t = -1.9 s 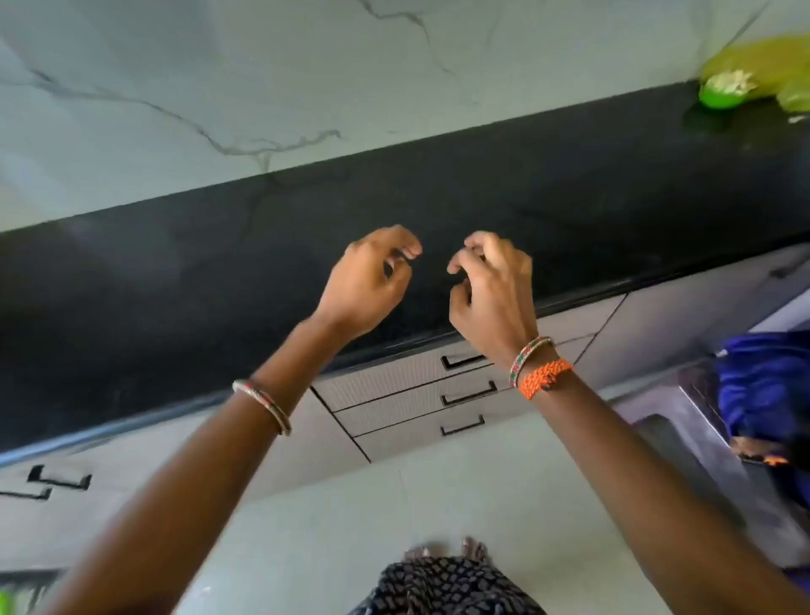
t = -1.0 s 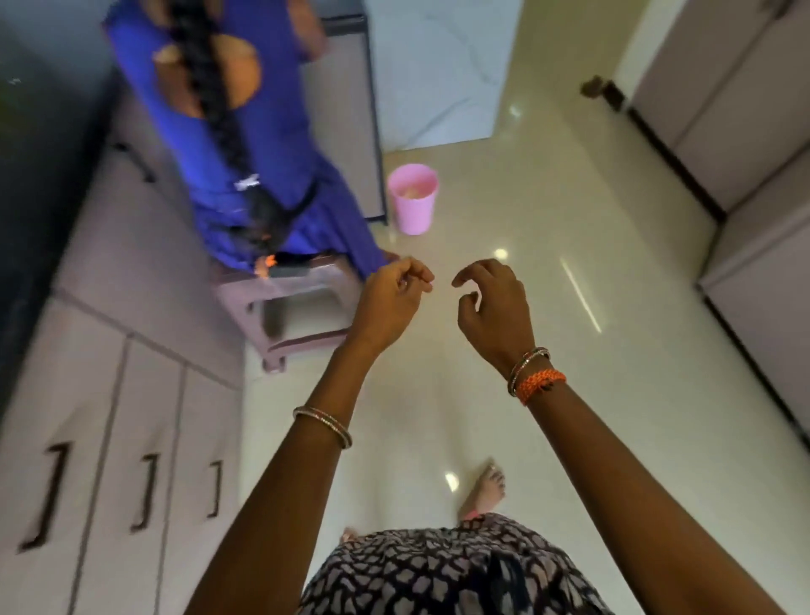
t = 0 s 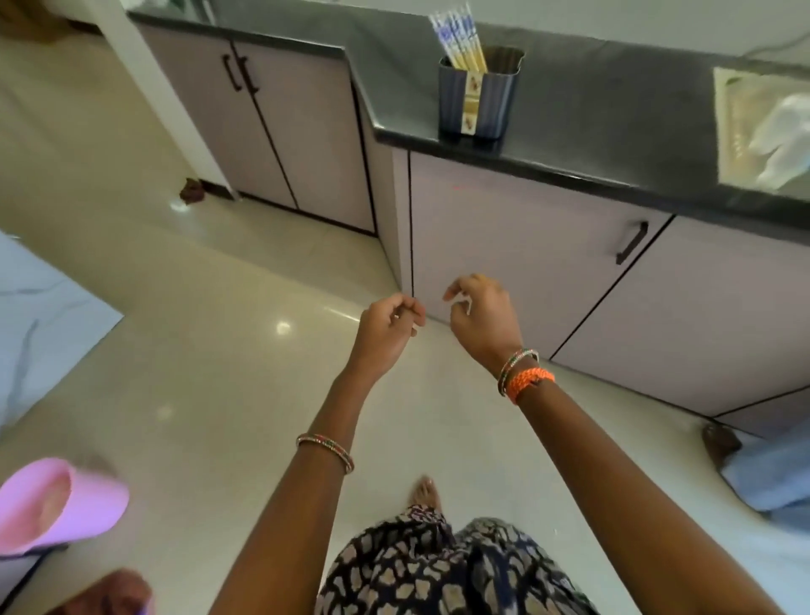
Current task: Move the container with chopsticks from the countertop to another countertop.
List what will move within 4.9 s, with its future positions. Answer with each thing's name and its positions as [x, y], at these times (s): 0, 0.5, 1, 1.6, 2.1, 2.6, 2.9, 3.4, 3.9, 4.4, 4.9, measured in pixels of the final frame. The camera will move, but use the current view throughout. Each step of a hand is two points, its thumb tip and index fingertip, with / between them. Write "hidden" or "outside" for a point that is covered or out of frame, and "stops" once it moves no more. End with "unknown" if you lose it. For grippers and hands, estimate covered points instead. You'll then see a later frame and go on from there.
dark ribbed plastic container: [478, 96] [478, 96] [471, 125] [435, 119] [297, 300] [263, 599] outside outside hidden hidden hidden
bundle of blue-patterned wooden chopsticks: [462, 44] [462, 44] [465, 48] [423, 46] [264, 277] outside outside hidden hidden hidden hidden
left hand: [406, 308]/[424, 312] [415, 185]/[426, 183] [437, 64]/[453, 66] [413, 57]/[414, 66] [246, 307]/[263, 278] outside outside outside unknown
right hand: [466, 304]/[446, 299] [478, 166]/[474, 155] [518, 64]/[504, 79] [480, 54]/[457, 70] [299, 231]/[295, 263] [180, 582]/[210, 613] outside outside unknown

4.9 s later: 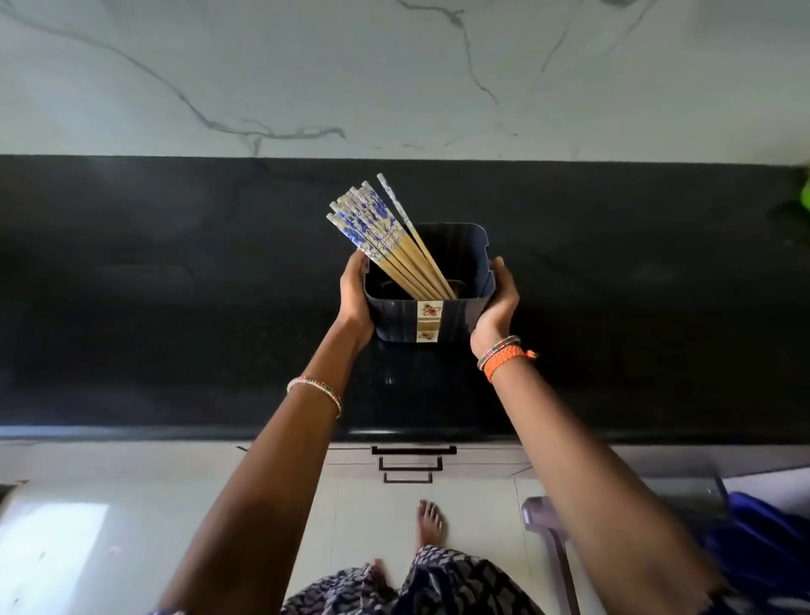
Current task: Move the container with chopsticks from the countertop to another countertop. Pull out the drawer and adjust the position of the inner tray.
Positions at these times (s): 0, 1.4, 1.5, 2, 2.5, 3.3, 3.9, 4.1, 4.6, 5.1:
beige drawer with black handle: [414, 453] [409, 448] [410, 452] [415, 491] [409, 579] outside stops
white slotted plastic tray: hidden hidden hidden [389, 414] [389, 414] [389, 414] [389, 491] [397, 484] [419, 604] outside
left hand: [369, 251]/[400, 256] [398, 458]/[394, 451] [398, 465]/[393, 456] [384, 581]/[398, 566] outside outside [355, 539]/[343, 516] [354, 570]/[355, 565] outside outside
right hand: [490, 260]/[471, 256] [419, 451]/[419, 445] [421, 456]/[421, 451] [431, 575]/[423, 564] outside outside [399, 520]/[411, 505] [359, 574]/[379, 574] outside outside

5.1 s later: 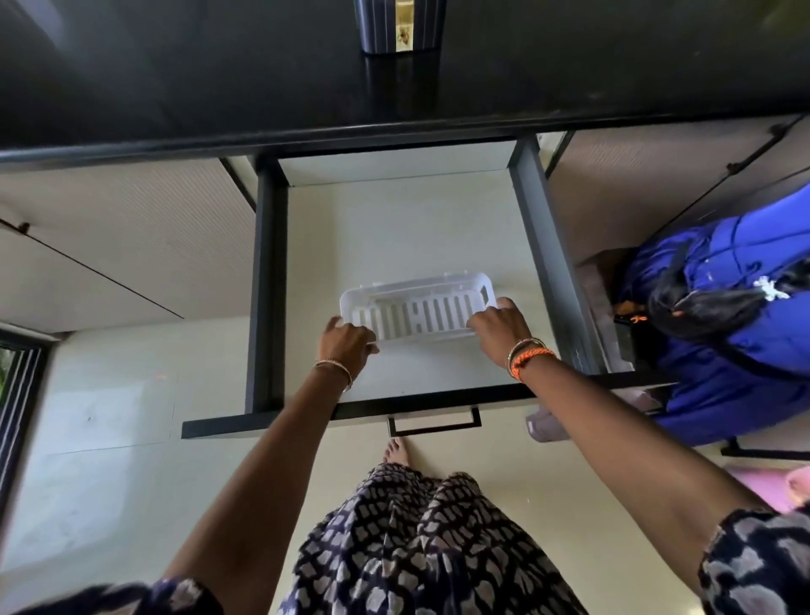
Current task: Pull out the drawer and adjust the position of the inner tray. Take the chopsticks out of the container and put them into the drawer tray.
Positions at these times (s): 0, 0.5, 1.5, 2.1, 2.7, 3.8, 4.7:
pair of blue-patterned wooden chopsticks: hidden hidden outside outside [410, 221] [406, 332] [419, 332]
left hand: [374, 342]/[372, 340] [362, 257]/[364, 238] outside [340, 22]/[351, 13] [315, 246]/[328, 241] [344, 315]/[341, 325] [311, 97]/[301, 70]
right hand: [495, 327]/[480, 335] [462, 279]/[456, 277] outside outside [414, 219]/[402, 223] [421, 317]/[410, 327] outside

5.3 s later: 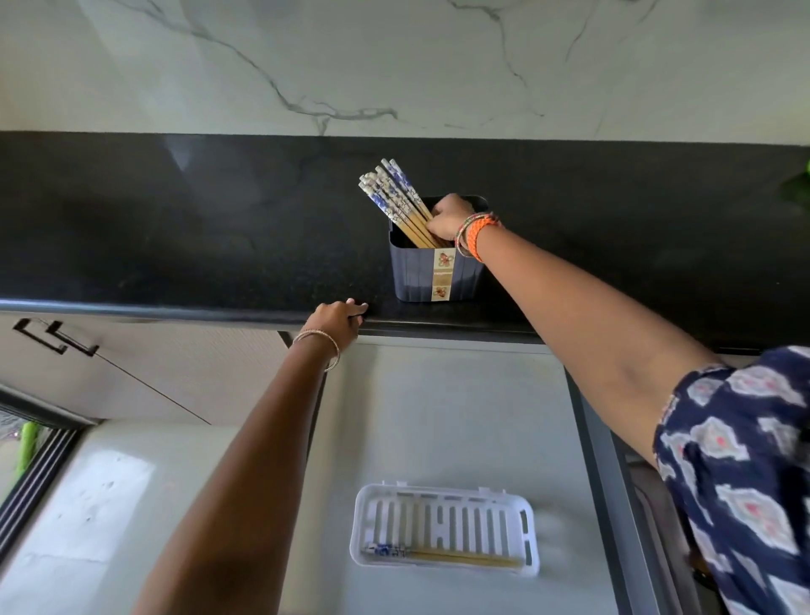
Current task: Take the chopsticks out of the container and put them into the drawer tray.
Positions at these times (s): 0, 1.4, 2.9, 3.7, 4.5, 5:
pair of blue-patterned wooden chopsticks: [419, 204] [432, 507] [450, 544] stops
pair of blue-patterned wooden chopsticks: hidden hidden hidden [413, 208] [415, 392] [439, 522]
left hand: [355, 313]/[365, 301] [365, 524]/[361, 530] [345, 422]/[362, 407] [393, 241]/[390, 242] [356, 402]/[367, 399] [357, 506]/[360, 511]
right hand: [431, 221]/[430, 226] [441, 511]/[432, 512] [423, 416]/[412, 412] [422, 220]/[420, 215] [420, 401]/[409, 396] [447, 524]/[439, 526]

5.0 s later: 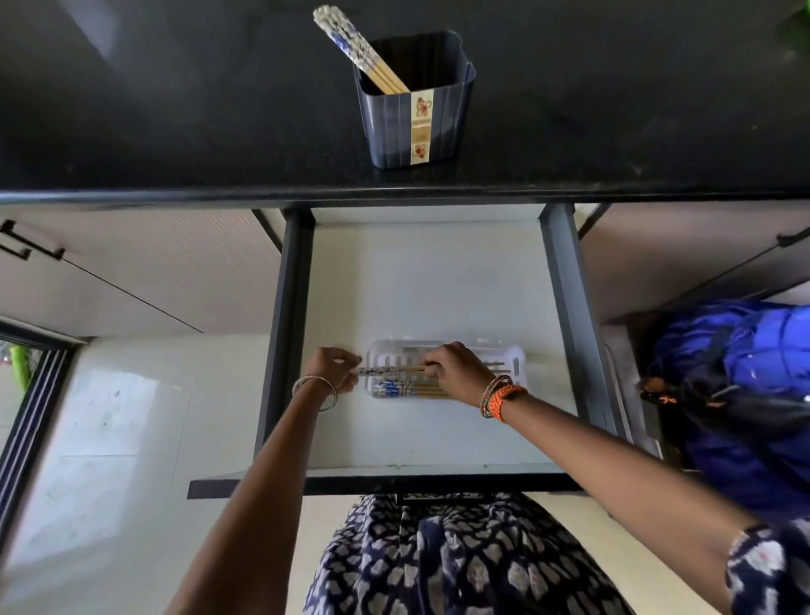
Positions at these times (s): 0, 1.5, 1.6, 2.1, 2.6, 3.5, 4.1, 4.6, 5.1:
pair of blue-patterned wooden chopsticks: hidden hidden hidden hidden [381, 50] [424, 241] [445, 354] [440, 364] [440, 367]
left hand: [355, 365]/[359, 366] [364, 358]/[366, 364] [358, 341]/[364, 344] [368, 90]/[371, 68] [371, 88]/[368, 80] [352, 276]/[364, 276] [374, 377]/[371, 374] stops
right hand: [438, 368]/[430, 372] [466, 371]/[448, 368] [455, 352]/[436, 348] [420, 45]/[402, 45] [390, 72]/[393, 74] [440, 247]/[416, 239] [442, 351]/[432, 348] [450, 366]/[427, 354] [460, 366]/[441, 366]

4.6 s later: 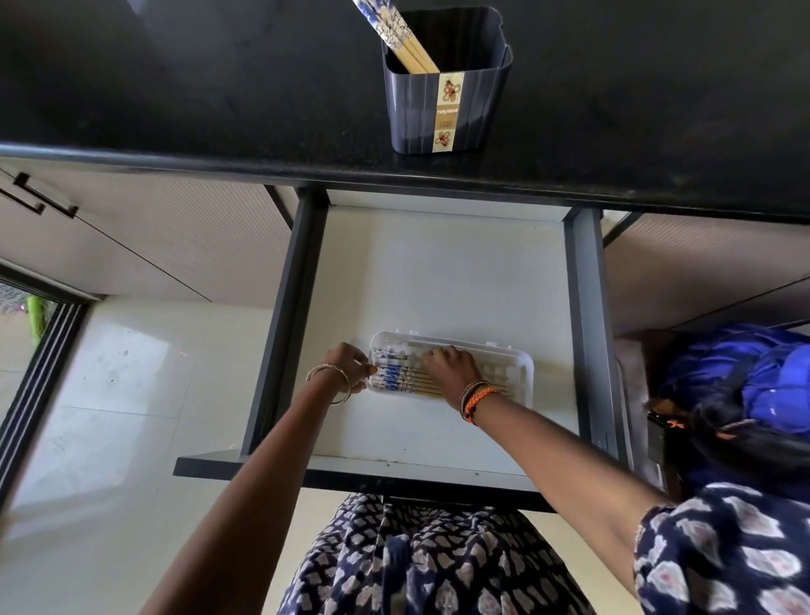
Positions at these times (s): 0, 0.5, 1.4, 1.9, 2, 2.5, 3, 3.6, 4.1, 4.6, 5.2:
pair of blue-patterned wooden chopsticks: hidden hidden hidden [409, 32] [410, 34] [407, 45] outside [474, 300] [450, 348] stops
left hand: [375, 369]/[366, 365] [375, 367]/[366, 366] [394, 88]/[392, 52] [395, 86]/[404, 65] [397, 88]/[407, 67] [401, 84]/[405, 72] [390, 82]/[405, 59] [373, 318]/[374, 316] [363, 354]/[368, 355] [379, 350]/[372, 354] [378, 350]/[375, 361]
right hand: [452, 367]/[429, 352] [462, 368]/[442, 366] [476, 33]/[455, 23] [414, 43]/[417, 51] [415, 42]/[416, 50] [417, 54]/[409, 63] outside [471, 308]/[453, 302] [460, 359]/[442, 343] [458, 352]/[441, 338] [457, 350]/[437, 337]

